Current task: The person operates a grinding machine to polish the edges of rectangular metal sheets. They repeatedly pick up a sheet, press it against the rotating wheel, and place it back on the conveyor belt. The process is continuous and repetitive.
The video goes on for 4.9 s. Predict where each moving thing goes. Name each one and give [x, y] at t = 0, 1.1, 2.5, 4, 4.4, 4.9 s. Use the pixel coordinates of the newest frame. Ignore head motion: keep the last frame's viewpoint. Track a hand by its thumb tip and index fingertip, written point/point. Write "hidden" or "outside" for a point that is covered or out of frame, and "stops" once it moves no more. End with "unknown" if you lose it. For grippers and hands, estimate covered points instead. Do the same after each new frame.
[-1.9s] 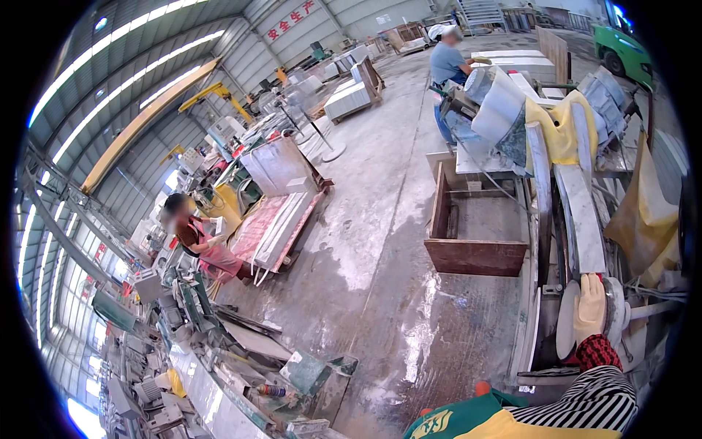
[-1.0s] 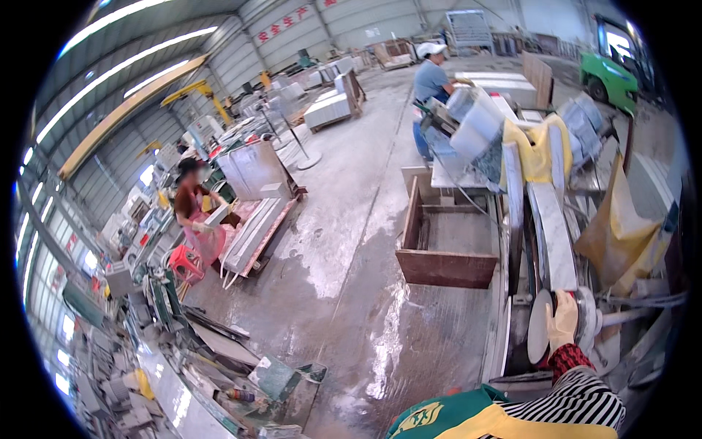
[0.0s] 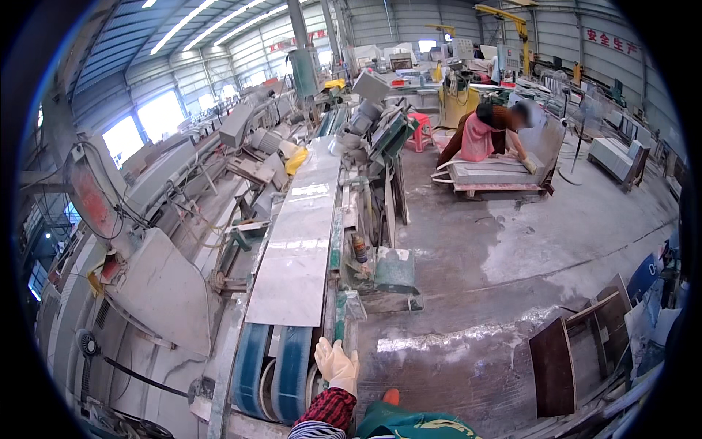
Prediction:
white marble tile strip: hidden [280, 342] [283, 338] [285, 319] stops
left hand: [353, 353]/[337, 342] [280, 350]/[278, 345] [276, 342]/[276, 351] [346, 358]/[345, 361] [339, 360]/[338, 368] [340, 359]/[339, 370]

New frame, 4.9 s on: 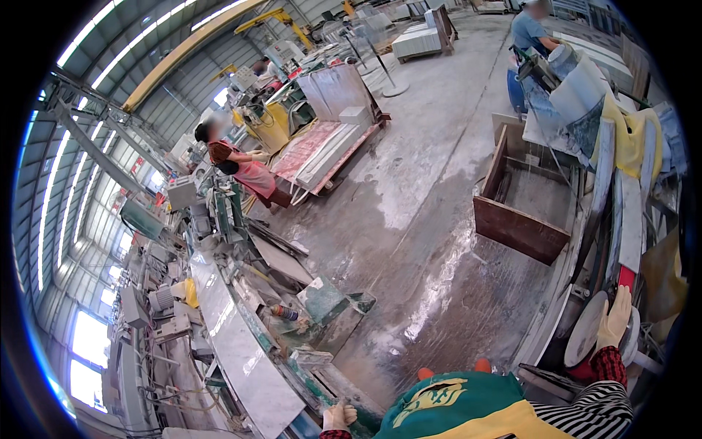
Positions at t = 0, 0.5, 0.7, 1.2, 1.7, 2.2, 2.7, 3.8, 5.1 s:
white marble tile strip: [631, 225] [631, 225] [631, 225] [631, 225] [631, 225] [631, 225] [623, 236] [616, 281] [262, 433]
left hand: [342, 400]/[350, 407] [342, 401]/[350, 407] [342, 401]/[350, 407] [342, 403]/[350, 408] [341, 404]/[349, 408] [340, 404]/[349, 409] [343, 401]/[352, 408] [365, 376]/[374, 379] [301, 437]/[297, 435]
right hand: [611, 302]/[624, 284] [611, 307]/[623, 290] [611, 309]/[622, 292] [610, 315]/[621, 298] [608, 321]/[620, 304] [606, 324]/[619, 308] [610, 288]/[630, 264] [611, 304]/[629, 289] [349, 383]/[333, 374]

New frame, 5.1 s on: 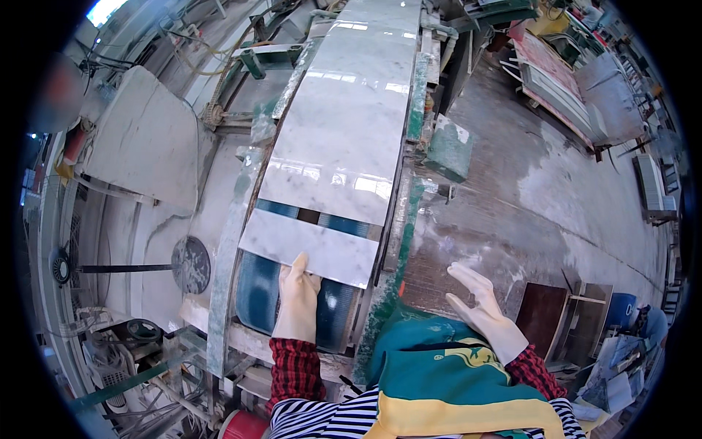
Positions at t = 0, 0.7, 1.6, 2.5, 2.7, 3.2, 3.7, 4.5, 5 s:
white marble tile strip: [308, 248] [317, 231] [329, 235] [376, 256] stops
left hand: [306, 256]/[297, 240] [312, 236]/[310, 235] [319, 244]/[323, 251] [377, 259]/[374, 263] [373, 256]/[370, 265] [360, 248]/[360, 253] [361, 287]/[355, 265] [361, 287]/[354, 266] [357, 271]/[352, 260]
right hand: [448, 298]/[451, 272] [448, 298]/[449, 276] [495, 315]/[502, 300] [509, 435]/outside [507, 436]/outside [502, 437]/outside outside outside outside

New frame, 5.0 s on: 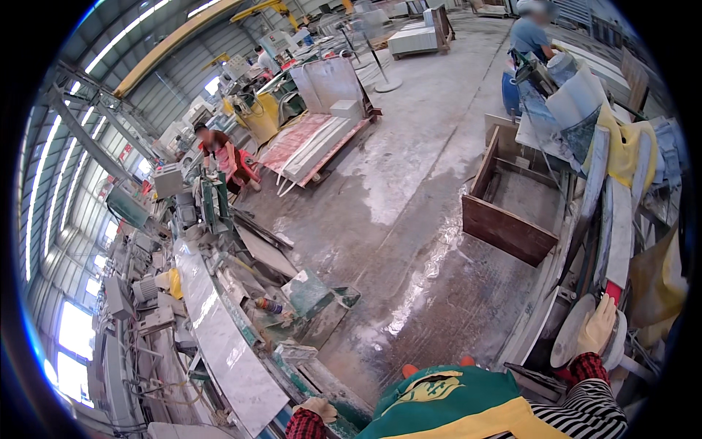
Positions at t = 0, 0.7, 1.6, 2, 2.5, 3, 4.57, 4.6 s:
white marble tile strip: [620, 236] [620, 236] [620, 236] [620, 236] [614, 250] [606, 267] [241, 422] [241, 422]
left hand: [326, 411]/[322, 410] [324, 400]/[333, 408] [324, 405]/[332, 409] [323, 410]/[323, 412] [326, 408]/[329, 409] [331, 393]/[337, 401] [285, 424]/[281, 424] [286, 425]/[282, 425]
right hand: [593, 315]/[609, 293] [592, 321]/[607, 301] [586, 331]/[605, 311] [583, 334]/[603, 316] [603, 298]/[626, 281] [610, 293]/[622, 274] [327, 374]/[301, 358] [327, 373]/[301, 358]

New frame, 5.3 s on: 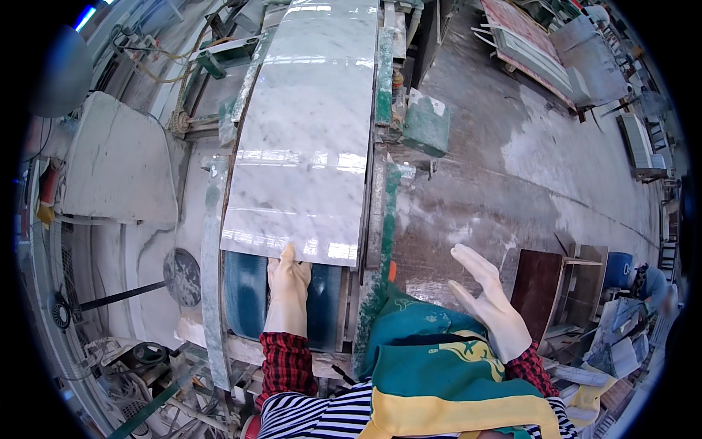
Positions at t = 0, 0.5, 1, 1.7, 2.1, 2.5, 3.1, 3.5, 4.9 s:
white marble tile strip: [291, 235] [291, 233] [292, 229] [302, 211] [301, 207] [300, 203] stops
left hand: [290, 243]/[283, 231] [288, 240]/[285, 232] [289, 234]/[286, 255] [319, 219]/[313, 224] [442, 273]/[433, 273] [429, 278]/[422, 279] [368, 255]/[365, 253] [352, 254]/[349, 252] outside/[564, 436]
right hand: [452, 287]/[457, 253] [450, 289]/[453, 260] [450, 291]/[450, 266] [484, 295]/[487, 280] [524, 357]/[530, 353] [535, 412]/[540, 416] stops

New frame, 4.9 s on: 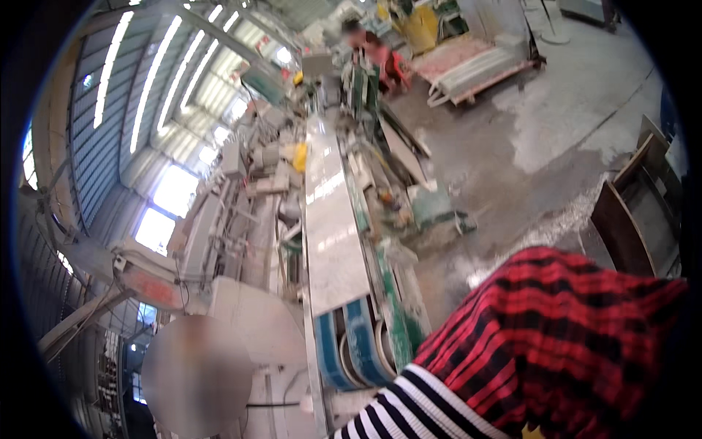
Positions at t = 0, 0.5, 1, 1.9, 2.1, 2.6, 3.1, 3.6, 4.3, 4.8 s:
white marble tile strip: hidden hidden hidden hidden hidden [415, 255] [340, 314] [346, 313] [345, 307] [346, 306]

